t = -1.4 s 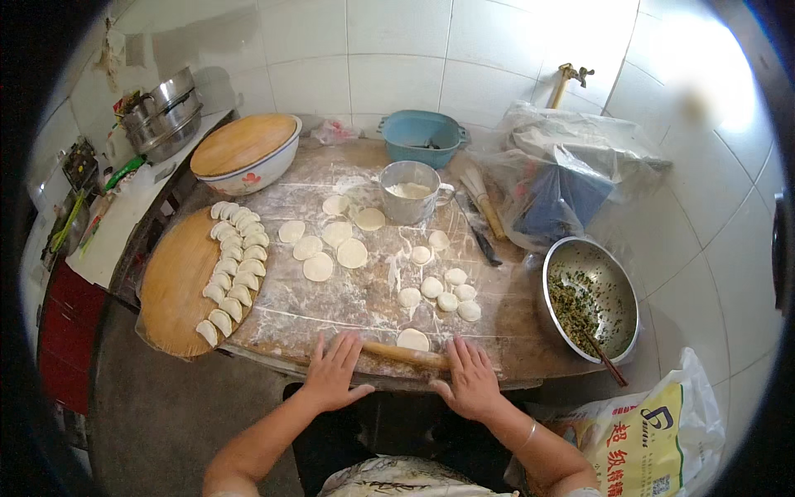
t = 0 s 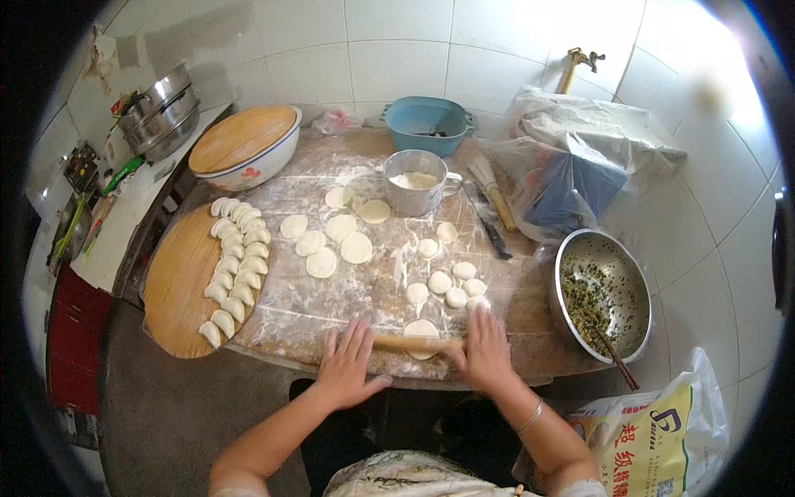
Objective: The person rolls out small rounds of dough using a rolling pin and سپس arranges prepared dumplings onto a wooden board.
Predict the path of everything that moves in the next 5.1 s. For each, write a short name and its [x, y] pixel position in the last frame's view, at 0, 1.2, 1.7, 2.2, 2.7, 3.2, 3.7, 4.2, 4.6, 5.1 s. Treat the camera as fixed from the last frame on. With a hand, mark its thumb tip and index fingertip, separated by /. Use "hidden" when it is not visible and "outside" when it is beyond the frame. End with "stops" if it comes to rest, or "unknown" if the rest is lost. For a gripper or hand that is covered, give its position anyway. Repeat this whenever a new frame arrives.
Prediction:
wooden rolling pin: [410, 343] [439, 298] [459, 286] [465, 290] [437, 301] [492, 267] [487, 274] [480, 265] [509, 270] [456, 257]
small dough round: [421, 338] [425, 332] [307, 295] stops
small dough round: [416, 293] [416, 293] [416, 293] [425, 333] stops
left hand: [388, 374]/[369, 323] [450, 376]/[441, 334] [357, 316]/[332, 284] [441, 368]/[434, 326] [428, 383]/[441, 342] [413, 208]/[415, 197] [415, 205]/[415, 202] [379, 212]/[383, 215] [434, 255]/[438, 256] [426, 246]/[425, 240]
right hand: [451, 348]/[476, 311] [476, 327]/[489, 312] [485, 334]/[497, 322] [489, 336]/[500, 324] [474, 340]/[481, 328] [498, 323]/[502, 321] [496, 327]/[500, 326] [488, 321]/[493, 316] [499, 324]/[497, 321] [451, 316]/[460, 312]

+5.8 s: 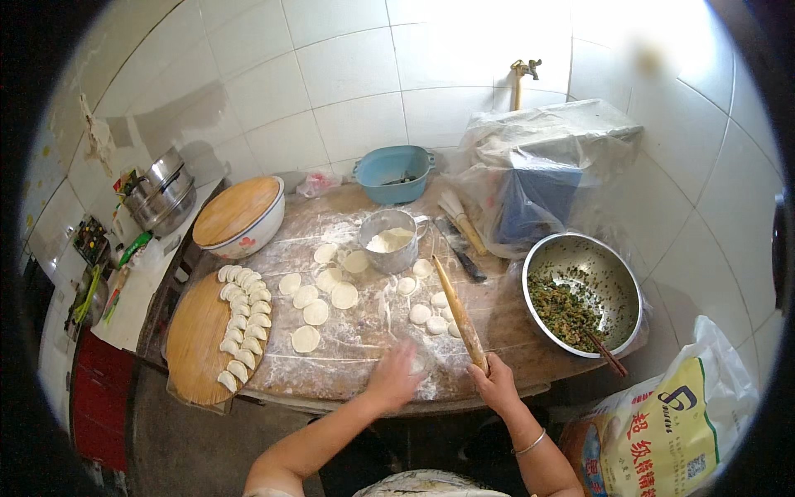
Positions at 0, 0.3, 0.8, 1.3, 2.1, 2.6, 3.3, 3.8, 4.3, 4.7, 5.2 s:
wooden rolling pin: [461, 317] [443, 322] [412, 356] [412, 376] [410, 377] [413, 380] [453, 318] [483, 301] [457, 316] [412, 363] [408, 349]
small dough round: [414, 363] [412, 368] [416, 368] [414, 363] [418, 363] [418, 364] [365, 356] [305, 364] stops
small dough round: [420, 314] [420, 314] [420, 314] [420, 314] [420, 314] [420, 314] [420, 314] [420, 314] [417, 369] stops
left hand: [424, 372]/[411, 343] [430, 411]/[424, 368] [404, 371]/[383, 335] [391, 406]/[380, 365] [382, 403]/[371, 361] [378, 420]/[368, 378] [409, 388]/[394, 353] [412, 361]/[394, 327] [435, 402]/[425, 363] [391, 379]/[370, 344] [393, 378]/[372, 336]
right hand: [471, 365]/[479, 365] [464, 371]/[472, 360] [441, 345]/[456, 311] [441, 386]/[454, 346] [438, 388]/[459, 347] [444, 403]/[463, 362] [486, 352]/[497, 344] [501, 346]/[509, 343] [485, 352]/[497, 344] [449, 368]/[453, 344] [446, 339]/[469, 307]

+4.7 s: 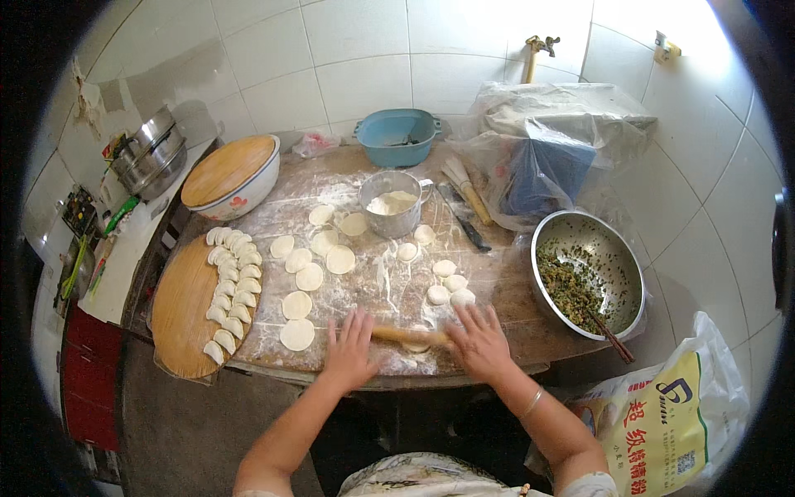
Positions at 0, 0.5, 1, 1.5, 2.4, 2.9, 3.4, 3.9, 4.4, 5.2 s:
wooden rolling pin: [410, 335] [406, 320] [410, 344] [413, 349] [415, 343] [409, 354] [417, 345] [449, 292] [482, 275] [431, 332]
small dough round: [416, 342] [419, 339] [418, 333] [420, 334] [419, 340] [420, 339] [421, 343] [418, 335] [341, 296] [341, 296]
small dough round: [406, 251] [406, 251] [406, 251] [406, 251] [406, 251] [406, 251] [406, 251] [406, 251] [408, 251] [429, 347]
left hand: [387, 351]/[366, 313] [389, 351]/[368, 305] [376, 371]/[359, 326] [383, 380]/[367, 334] [386, 365]/[373, 321] [378, 388]/[366, 343] [381, 380]/[369, 336] [445, 372]/[434, 331] [420, 277]/[401, 250] [412, 350]/[399, 307]
right hand: [448, 343]/[454, 317] [448, 311]/[472, 279] [441, 368]/[466, 324] [443, 377]/[468, 335] [443, 366]/[463, 323] [443, 372]/[463, 330] [452, 367]/[475, 326] [486, 327]/[495, 317] [505, 319]/[513, 310] [469, 342]/[475, 324]

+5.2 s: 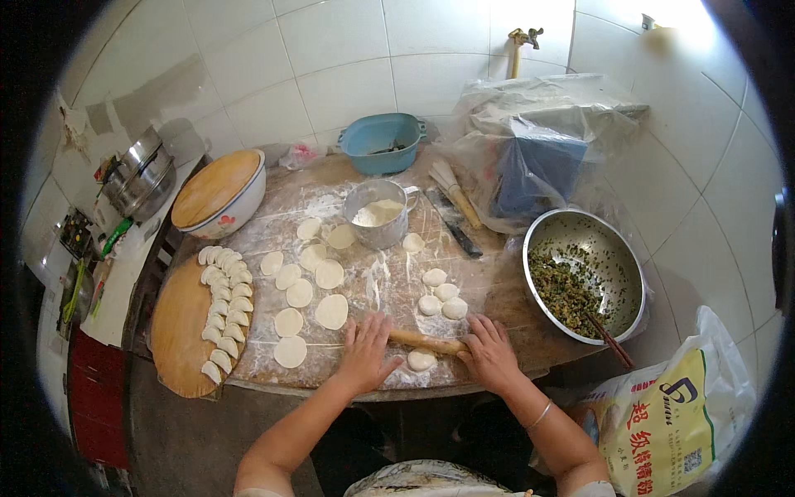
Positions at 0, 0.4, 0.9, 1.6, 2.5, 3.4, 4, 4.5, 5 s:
wooden rolling pin: [425, 342] [431, 330] [415, 358] [414, 343] [412, 366] [450, 299] [468, 292] [466, 286] [435, 304]
small dough round: [421, 360] [421, 360] [423, 350] [424, 349] [423, 350] [427, 347] [363, 270] stops
small dough round: [429, 304] [429, 304] [429, 304] [429, 304] [429, 304] [429, 304] [429, 304] [428, 303] [419, 350]
left hand: [406, 361]/[392, 319] [406, 355]/[395, 314] [393, 386]/[382, 338] [387, 371]/[376, 327] [376, 402]/[365, 356] [447, 387]/[442, 345] [440, 365]/[435, 326] [441, 327]/[437, 293] [422, 381]/[421, 336]
right hand: [464, 350]/[470, 332] [465, 337]/[471, 322] [447, 367]/[451, 328] [444, 346]/[466, 309] [448, 388]/[469, 345] [485, 327]/[494, 320] [495, 336]/[501, 332] [493, 334]/[502, 328] [473, 338]/[484, 329]

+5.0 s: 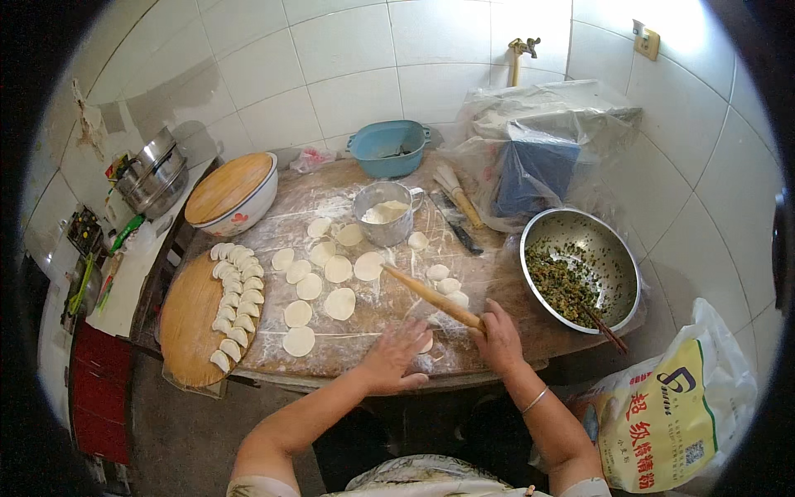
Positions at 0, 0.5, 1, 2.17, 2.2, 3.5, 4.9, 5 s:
wooden rolling pin: [436, 299] [410, 352] [415, 330] [422, 360] [422, 355] [426, 337] [476, 283] [473, 284]
small dough round: [421, 340] [416, 338] [422, 340] [419, 342] [421, 340] [425, 341] [336, 337] [336, 337]
left hand: [424, 373]/[423, 329] [387, 375]/[375, 331] [392, 362]/[382, 317] [391, 400]/[378, 353] [393, 391]/[380, 345] [388, 364]/[384, 323] [429, 321]/[406, 290] [438, 302]/[419, 268]
right hand: [472, 331]/[483, 322] [438, 361]/[447, 322] [448, 315]/[472, 285] [463, 367]/[467, 346] [462, 363]/[466, 342] [460, 348]/[482, 312] [503, 322]/[515, 305] [503, 325]/[511, 312]

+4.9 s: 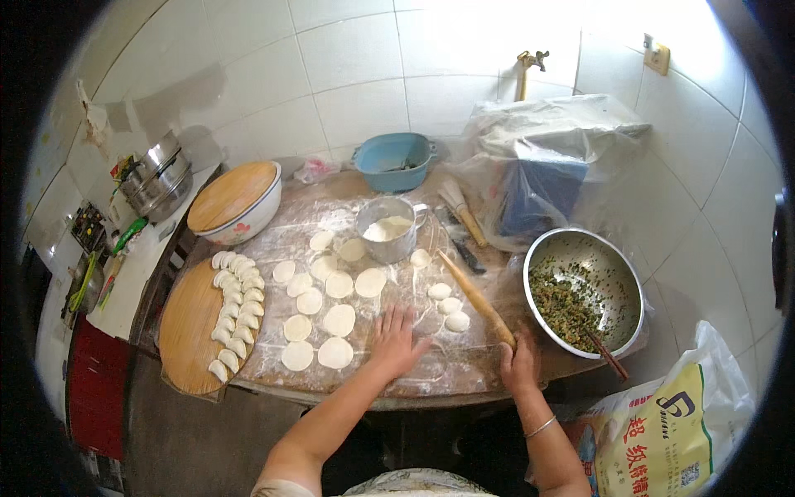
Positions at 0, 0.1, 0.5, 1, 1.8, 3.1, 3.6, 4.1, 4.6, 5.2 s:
wooden rolling pin: [478, 302] [475, 304] [484, 302] [481, 300] [454, 274] [434, 347] [425, 346] [435, 384] [460, 326] [469, 314]
small dough round: [420, 258] [420, 258] [419, 259] [417, 332] [419, 332] [438, 357] [434, 356] [436, 358] [436, 357] [419, 297]
left hand: [429, 339]/[408, 307] [439, 320]/[422, 285] [462, 283]/[449, 254] [431, 366]/[424, 328] [414, 341]/[416, 319] [412, 367]/[401, 325] [408, 367]/[397, 327] [401, 414]/[402, 381] [428, 347]/[424, 344] [427, 309]/[427, 303]
right hand: [504, 342]/[517, 325] [504, 345]/[513, 332] [506, 346]/[518, 333] [506, 346]/[514, 332] [478, 317]/[482, 318] [473, 333]/[489, 307] [451, 347]/[466, 317] [470, 392]/[471, 374] [486, 353]/[498, 339] [492, 349]/[504, 339]

